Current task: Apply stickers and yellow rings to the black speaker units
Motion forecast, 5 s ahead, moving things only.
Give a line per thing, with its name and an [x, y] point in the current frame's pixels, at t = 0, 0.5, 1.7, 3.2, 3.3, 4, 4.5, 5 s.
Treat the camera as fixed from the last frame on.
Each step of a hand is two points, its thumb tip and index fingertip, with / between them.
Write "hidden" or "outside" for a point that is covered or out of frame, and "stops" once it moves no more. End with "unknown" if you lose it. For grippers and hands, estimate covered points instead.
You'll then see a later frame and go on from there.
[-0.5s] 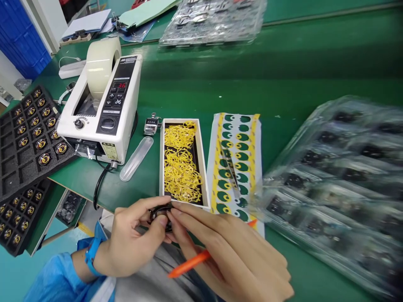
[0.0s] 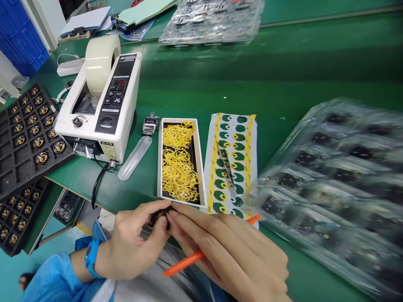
orange plastic stick: [211, 247] [204, 244] [203, 245] [192, 226] [196, 226] [216, 226] [232, 226] [230, 233]
black round speaker unit: [161, 218] [160, 213] [152, 220] [159, 213] [154, 213] [169, 214] [183, 215] [183, 219]
left hand: [163, 218]/[175, 203] [162, 214]/[170, 201] [167, 226]/[155, 221] [147, 221]/[163, 205] [149, 225]/[163, 209] [98, 154]/[99, 165] [175, 222]/[158, 235] [180, 221]/[165, 232]
right hand: [173, 222]/[161, 219] [169, 211]/[163, 214] [169, 221]/[177, 246] [167, 209]/[168, 228] unknown

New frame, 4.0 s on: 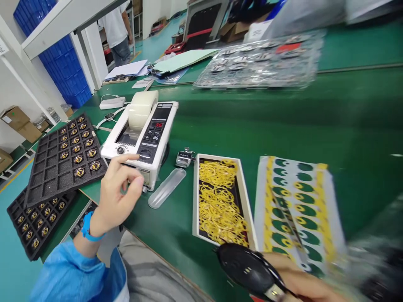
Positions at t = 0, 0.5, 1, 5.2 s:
orange plastic stick: [278, 289] [303, 295] outside [218, 277]
black round speaker unit: [212, 256] [234, 261] [234, 265] outside
left hand: [140, 176]/[139, 186] [220, 263]/[198, 273] [227, 265]/[206, 274] [183, 236]/[181, 212]

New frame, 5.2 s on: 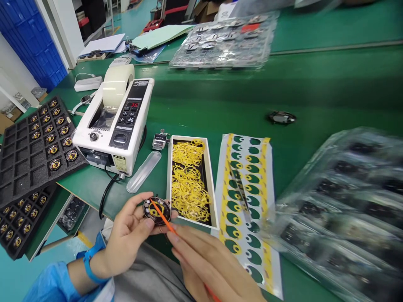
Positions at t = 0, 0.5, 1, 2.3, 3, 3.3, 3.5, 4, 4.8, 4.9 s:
orange plastic stick: [184, 252] [197, 269] [213, 289] [237, 230] outside [242, 292] [240, 267] [237, 253] [210, 236] [209, 235]
black round speaker unit: [157, 211] [159, 217] [162, 222] [149, 208] [163, 226] [171, 228] [165, 220] stops
silver disc with wire: hidden [199, 241] [199, 241] [199, 241] [187, 267] [184, 252] [181, 240] [181, 230] [166, 221] [166, 222]
left hand: [155, 219]/[154, 196] [172, 218]/[164, 210] [171, 221]/[171, 218] [150, 211]/[153, 196] [169, 233]/[174, 231] [185, 246]/[176, 258] [179, 239]/[179, 252] [167, 230]/[175, 207] [164, 231]/[171, 207] [165, 230]/[171, 207]

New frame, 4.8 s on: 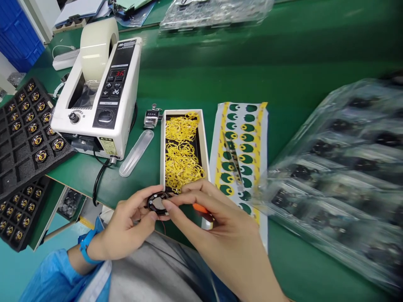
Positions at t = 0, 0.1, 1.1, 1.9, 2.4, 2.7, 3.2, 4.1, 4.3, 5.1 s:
orange plastic stick: [203, 211] [202, 211] [184, 198] [210, 258] [199, 239] [203, 245] [206, 249] [202, 256] [261, 275] [219, 278]
black round speaker unit: [159, 203] [159, 203] [154, 204] [155, 205] [156, 216] [158, 221] [158, 223] [157, 217] [153, 219] [160, 227]
left hand: [157, 212]/[163, 187] [158, 212]/[164, 187] [165, 203]/[158, 207] [163, 203]/[152, 220] [158, 217]/[163, 201] [162, 225]/[162, 209] [162, 227]/[165, 215] [166, 213]/[156, 211] [162, 213]/[151, 212] [171, 223]/[164, 217]
right hand: [169, 198]/[167, 208] [169, 197]/[167, 208] [160, 195]/[166, 208] [175, 226]/[158, 221] [168, 217]/[155, 215] [169, 223]/[158, 222] [177, 232]/[164, 226] [169, 224]/[171, 222] [194, 227]/[193, 225] [176, 237]/[168, 233]

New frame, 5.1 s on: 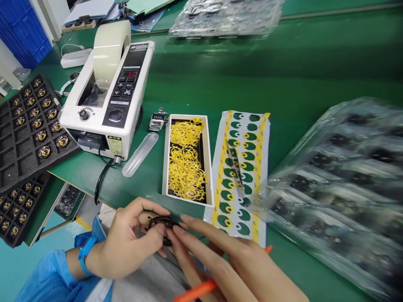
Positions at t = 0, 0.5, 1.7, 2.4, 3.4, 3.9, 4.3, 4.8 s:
orange plastic stick: [220, 279] [225, 275] [199, 269] [206, 280] [197, 225] [206, 223] [214, 222] [226, 220]
black round speaker unit: [162, 227] [167, 235] [156, 220] [153, 229] [158, 207] [169, 211] [180, 214] [196, 219]
left hand: [175, 223]/[166, 218] [167, 235]/[174, 220] [165, 220]/[159, 217] [164, 235]/[152, 224] [149, 213]/[165, 199] [87, 146]/[93, 154] [122, 153]/[125, 171] [195, 219]/[176, 231]
right hand: [178, 237]/[170, 233] [187, 244]/[169, 236] [175, 234]/[167, 234] [174, 234]/[177, 256] [166, 210]/[159, 222] unknown

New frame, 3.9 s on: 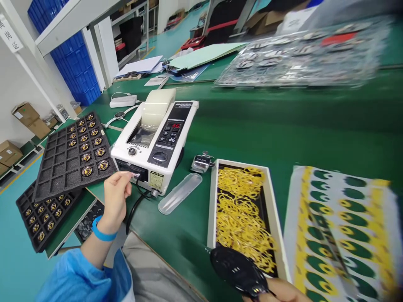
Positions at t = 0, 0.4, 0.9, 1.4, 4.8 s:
black round speaker unit: [222, 267] [237, 275] [262, 289] [258, 289] outside
left hand: [131, 172]/[135, 181] [171, 188]/[172, 205] [261, 288]/[231, 295] [250, 281]/[221, 287] [208, 251]/[210, 222]

